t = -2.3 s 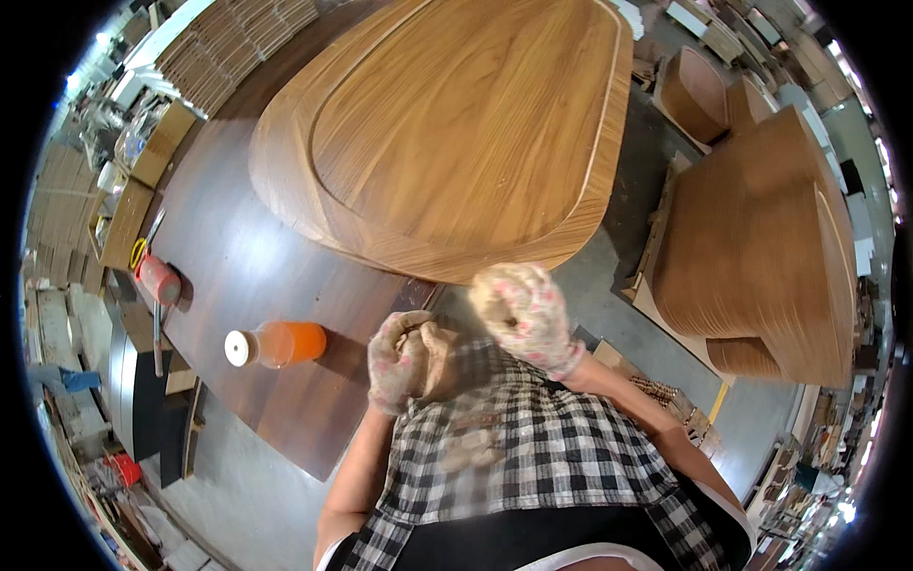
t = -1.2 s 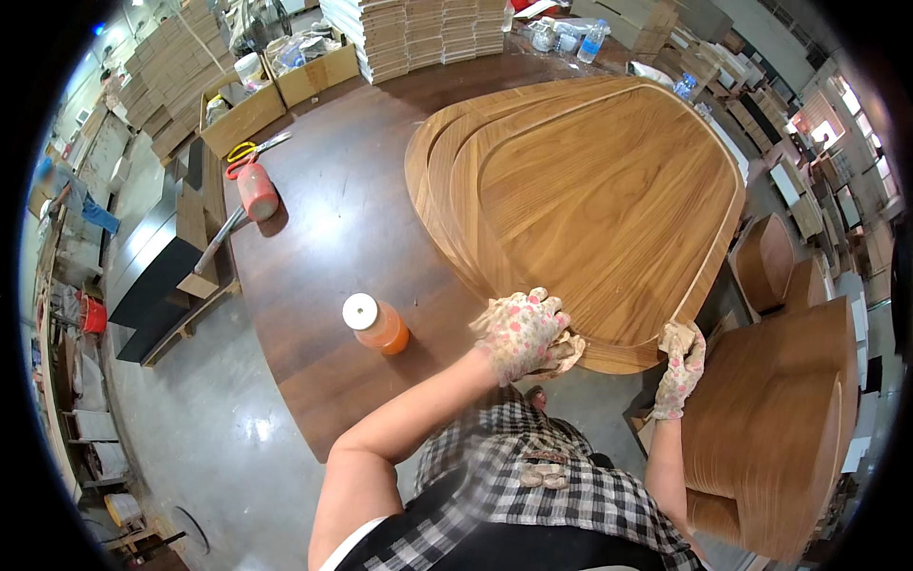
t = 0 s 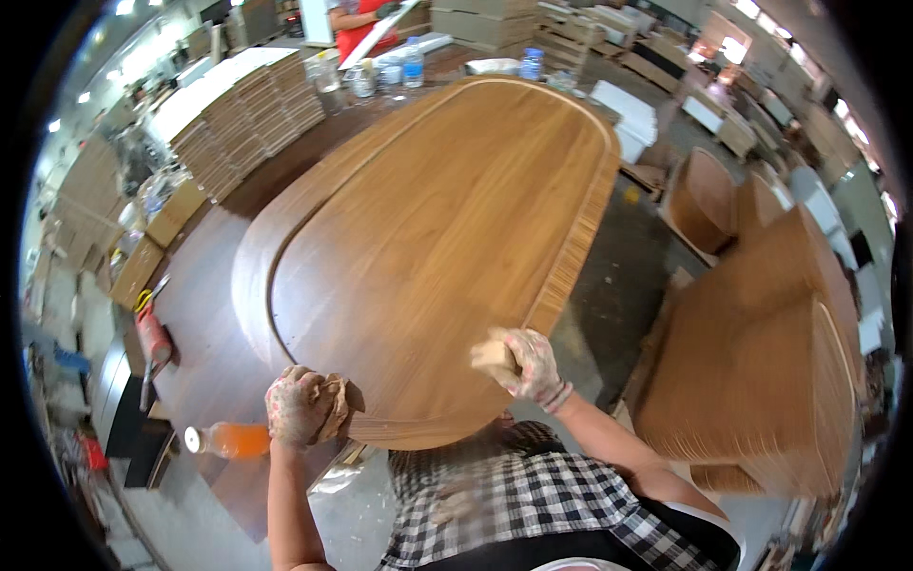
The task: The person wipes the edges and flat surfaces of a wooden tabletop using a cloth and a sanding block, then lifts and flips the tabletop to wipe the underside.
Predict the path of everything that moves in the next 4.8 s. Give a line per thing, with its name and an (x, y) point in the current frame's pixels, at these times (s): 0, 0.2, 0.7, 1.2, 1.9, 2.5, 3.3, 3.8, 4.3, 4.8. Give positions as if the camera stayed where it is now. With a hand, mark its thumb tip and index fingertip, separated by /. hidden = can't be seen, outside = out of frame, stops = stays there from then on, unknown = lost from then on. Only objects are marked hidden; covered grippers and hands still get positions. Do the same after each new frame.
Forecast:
oval wooden tabletop: (435, 250) (437, 252) (429, 273) (425, 294) (509, 320) (558, 311) (504, 233) (500, 236) (525, 211) (548, 187)
stained beige cloth: (334, 405) (337, 428) (379, 483) (283, 371) (421, 530) (479, 495) (544, 417) (560, 422) (591, 381) (603, 336)
small tan sanding block: (492, 355) (495, 374) (524, 385) (510, 443) (651, 341) (682, 344) (631, 201) (587, 148) (624, 162) (644, 163)
left hand: (329, 390)/(321, 384) (332, 411)/(324, 410) (363, 468)/(354, 469) (273, 341)/(255, 344) (404, 498)/(396, 487) (468, 450)/(471, 447) (557, 412)/(557, 394) (572, 401)/(552, 387) (601, 370)/(584, 371) (615, 324)/(605, 330)
right hand: (486, 367)/(496, 334) (492, 391)/(498, 350) (525, 396)/(523, 359) (510, 453)/(511, 423) (664, 342)/(651, 321) (700, 342)/(681, 332) (641, 192)/(626, 191) (589, 155)/(584, 141) (626, 168)/(622, 159) (642, 171)/(641, 159)

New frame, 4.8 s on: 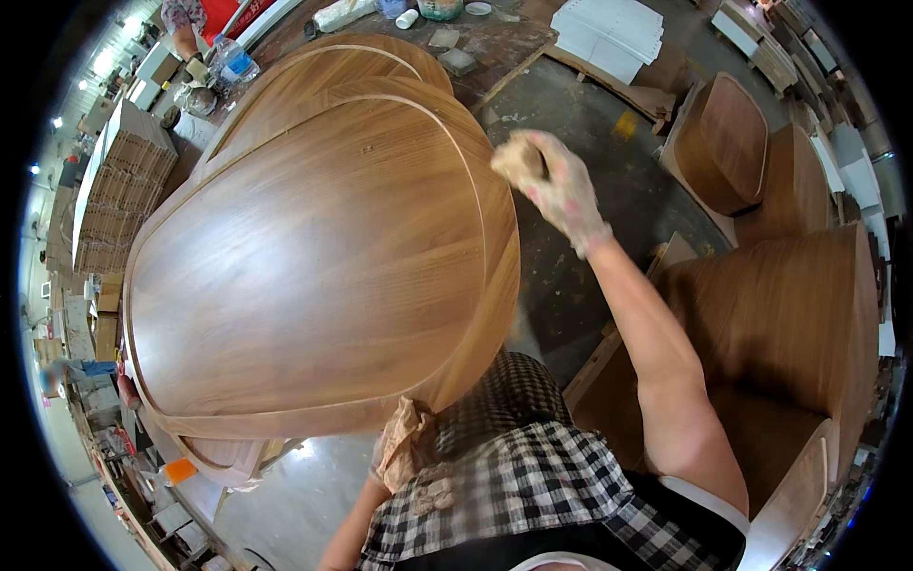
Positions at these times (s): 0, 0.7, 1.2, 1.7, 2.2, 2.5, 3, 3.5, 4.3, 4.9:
oval wooden tabletop: (314, 257) (319, 238) (309, 254) (312, 244) (316, 240) (307, 237) (306, 246) (295, 263) (299, 258) (279, 291)
stained beige cloth: (404, 444) (366, 422) (353, 410) (369, 396) (346, 414) (386, 395) (382, 427) (385, 446) (386, 449) (333, 475)
small tan sanding block: (516, 160) (540, 218) (538, 240) (471, 305) (470, 287) (488, 244) (425, 304) (359, 366) (523, 194) (274, 454)
left hand: (424, 433)/(425, 426) (344, 387)/(349, 384) (326, 366)/(331, 383) (342, 354)/(345, 357) (307, 377)/(313, 377) (352, 352)/(359, 348) (376, 393)/(374, 385) (353, 421)/(360, 411) (377, 426)/(374, 416) (312, 455)/(319, 447)
right hand: (507, 181)/(514, 148) (528, 235)/(539, 209) (537, 239)/(537, 214) (471, 292)/(484, 269) (466, 288)/(474, 273) (470, 252)/(482, 237) (413, 306)/(423, 291) (352, 371)/(352, 354) (507, 194)/(521, 171) (281, 455)/(267, 442)

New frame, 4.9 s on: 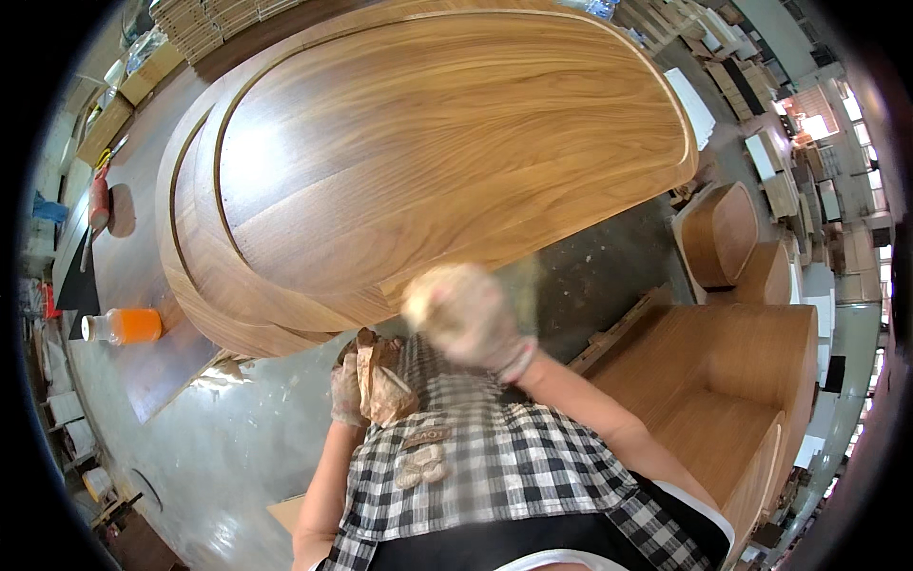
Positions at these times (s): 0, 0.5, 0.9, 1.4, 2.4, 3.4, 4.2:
oval wooden tabletop: (442, 150) (439, 153) (435, 159) (434, 155) (463, 135) (451, 147) (455, 165)
stained beige cloth: (382, 381) (395, 373) (406, 370) (398, 375) (375, 385) (373, 382) (380, 367)
small tan sanding block: (427, 303) (550, 255) (545, 256) (419, 326) (365, 329) (431, 249) (517, 218)
left hand: (368, 348)/(373, 342) (391, 354)/(384, 328) (400, 350)/(398, 325) (379, 341)/(384, 331) (367, 367)/(365, 351) (355, 358)/(364, 355) (368, 341)/(367, 335)
right hand: (429, 308)/(436, 279) (542, 261)/(541, 246) (545, 265)/(542, 246) (424, 332)/(419, 315) (366, 335)/(338, 302) (421, 255)/(426, 228) (511, 222)/(516, 197)

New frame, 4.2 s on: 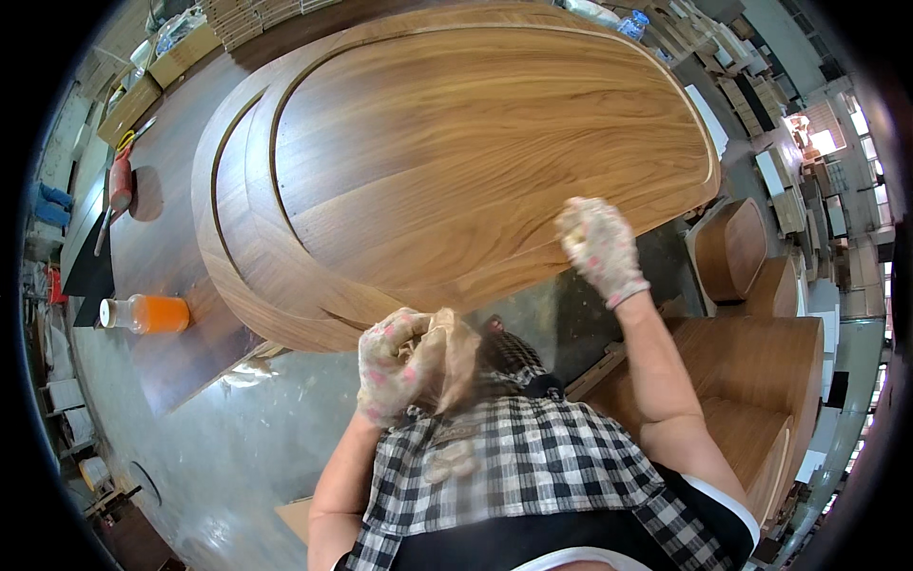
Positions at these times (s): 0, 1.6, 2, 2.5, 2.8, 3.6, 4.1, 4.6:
stained beige cloth: (451, 360) (640, 223) (666, 195) (698, 187) (703, 189) (703, 190) (638, 178) (536, 199)
small tan sanding block: (569, 226) (686, 190) (705, 156) (668, 87) (653, 71) (599, 38) (545, 31) (488, 32)
left hand: (440, 334)/(438, 329) (633, 192)/(631, 203) (658, 170)/(655, 180) (696, 169)/(689, 174) (705, 174)/(699, 176) (710, 171)/(701, 174) (629, 159)/(628, 158) (534, 181)/(529, 174)
right hand: (563, 229)/(569, 207) (687, 202)/(682, 186) (705, 161)/(701, 151) (670, 90)/(667, 81) (653, 74)/(649, 62) (595, 39)/(594, 29) (545, 36)/(541, 22) (480, 35)/(484, 17)

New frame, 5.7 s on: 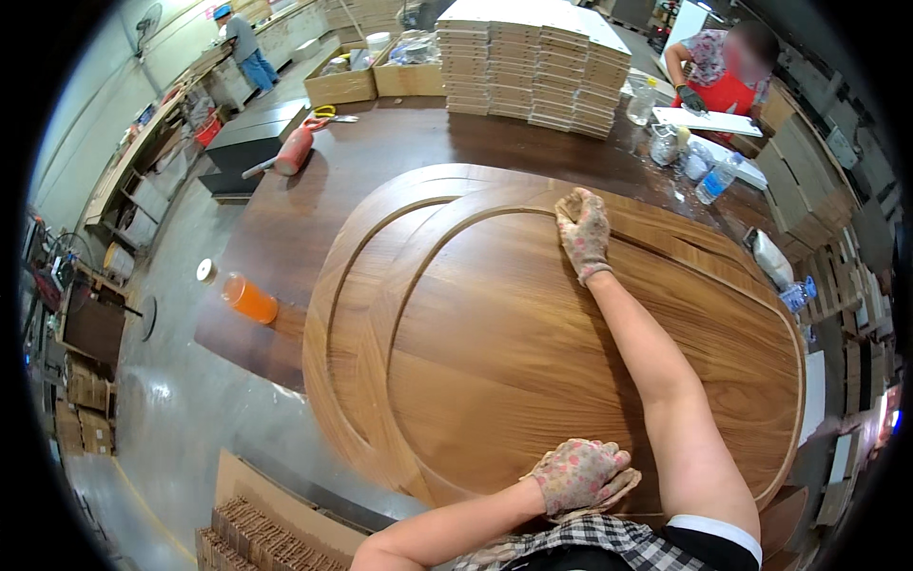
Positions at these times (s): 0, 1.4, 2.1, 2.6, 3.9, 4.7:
stained beige cloth: (611, 488) (521, 425) (483, 230) (548, 241) (541, 344) (535, 358)
small tan sanding block: (569, 207) (607, 345) (601, 351) (598, 343) (804, 440) (825, 404)
left hand: (631, 477)/(610, 468) (507, 397)/(508, 384) (471, 215)/(469, 191) (542, 232)/(551, 211) (530, 330)/(530, 315) (522, 349)/(523, 337)
right hand: (558, 208)/(571, 194) (589, 350)/(594, 320) (564, 368)/(577, 330) (564, 357)/(575, 326) (787, 437)/(788, 419) (817, 401)/(821, 389)

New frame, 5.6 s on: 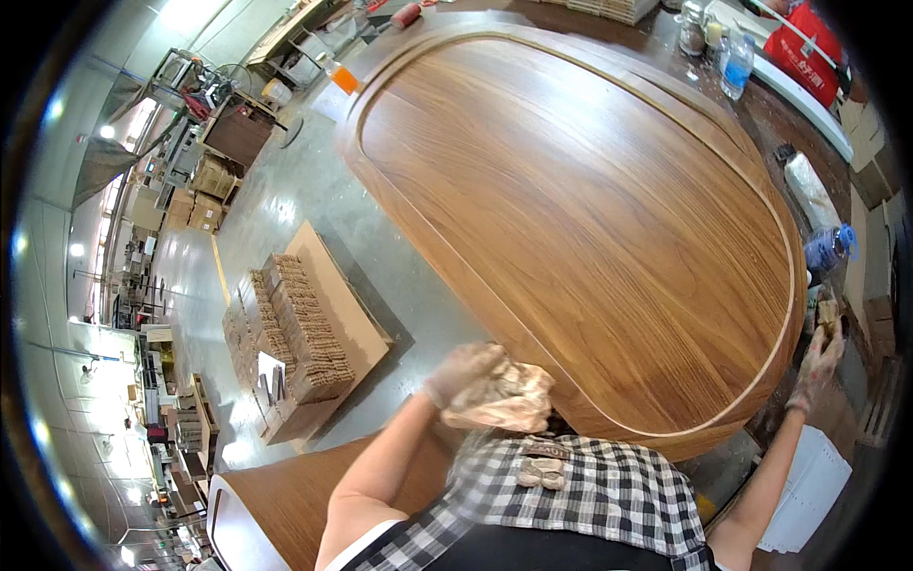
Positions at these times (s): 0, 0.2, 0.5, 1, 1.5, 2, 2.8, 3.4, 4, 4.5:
oval wooden tabletop: (585, 236) (583, 226) (585, 210) (538, 197) (481, 191) (450, 206) (463, 193) (460, 177) (472, 197) (478, 199)
stained beige cloth: (506, 397) (527, 387) (508, 368) (363, 254) (379, 405) (382, 399) (304, 325) (295, 334) (299, 360) (284, 310)
left hand: (501, 353)/(498, 355) (516, 337)/(520, 356) (495, 316)/(499, 329) (361, 256)/(364, 230) (410, 394)/(406, 365) (398, 386)/(384, 354) (289, 298)/(305, 298) (299, 335)/(304, 313) (305, 356)/(301, 336) (296, 309)/(292, 284)
right hand: (824, 328)/(837, 318) (793, 345)/(807, 336) (767, 359)/(761, 366) (576, 428)/(560, 439) (645, 304)/(638, 304) (634, 270)/(626, 262) (541, 200)/(538, 179) (464, 225)/(456, 192) (441, 249)/(440, 213) (459, 228)/(477, 211)

